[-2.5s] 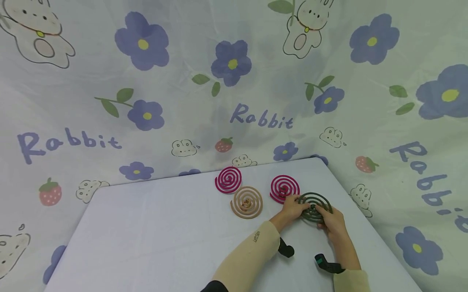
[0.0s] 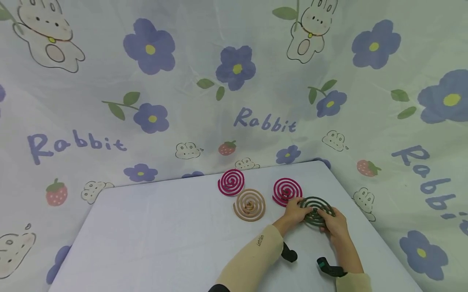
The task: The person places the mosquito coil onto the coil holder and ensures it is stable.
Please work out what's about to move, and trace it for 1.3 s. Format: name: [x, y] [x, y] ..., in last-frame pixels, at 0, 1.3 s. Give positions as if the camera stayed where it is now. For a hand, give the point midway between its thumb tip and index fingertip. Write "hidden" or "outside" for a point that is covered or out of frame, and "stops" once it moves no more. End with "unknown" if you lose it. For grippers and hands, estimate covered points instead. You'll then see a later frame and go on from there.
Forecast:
left hand: [307, 207] [293, 230]

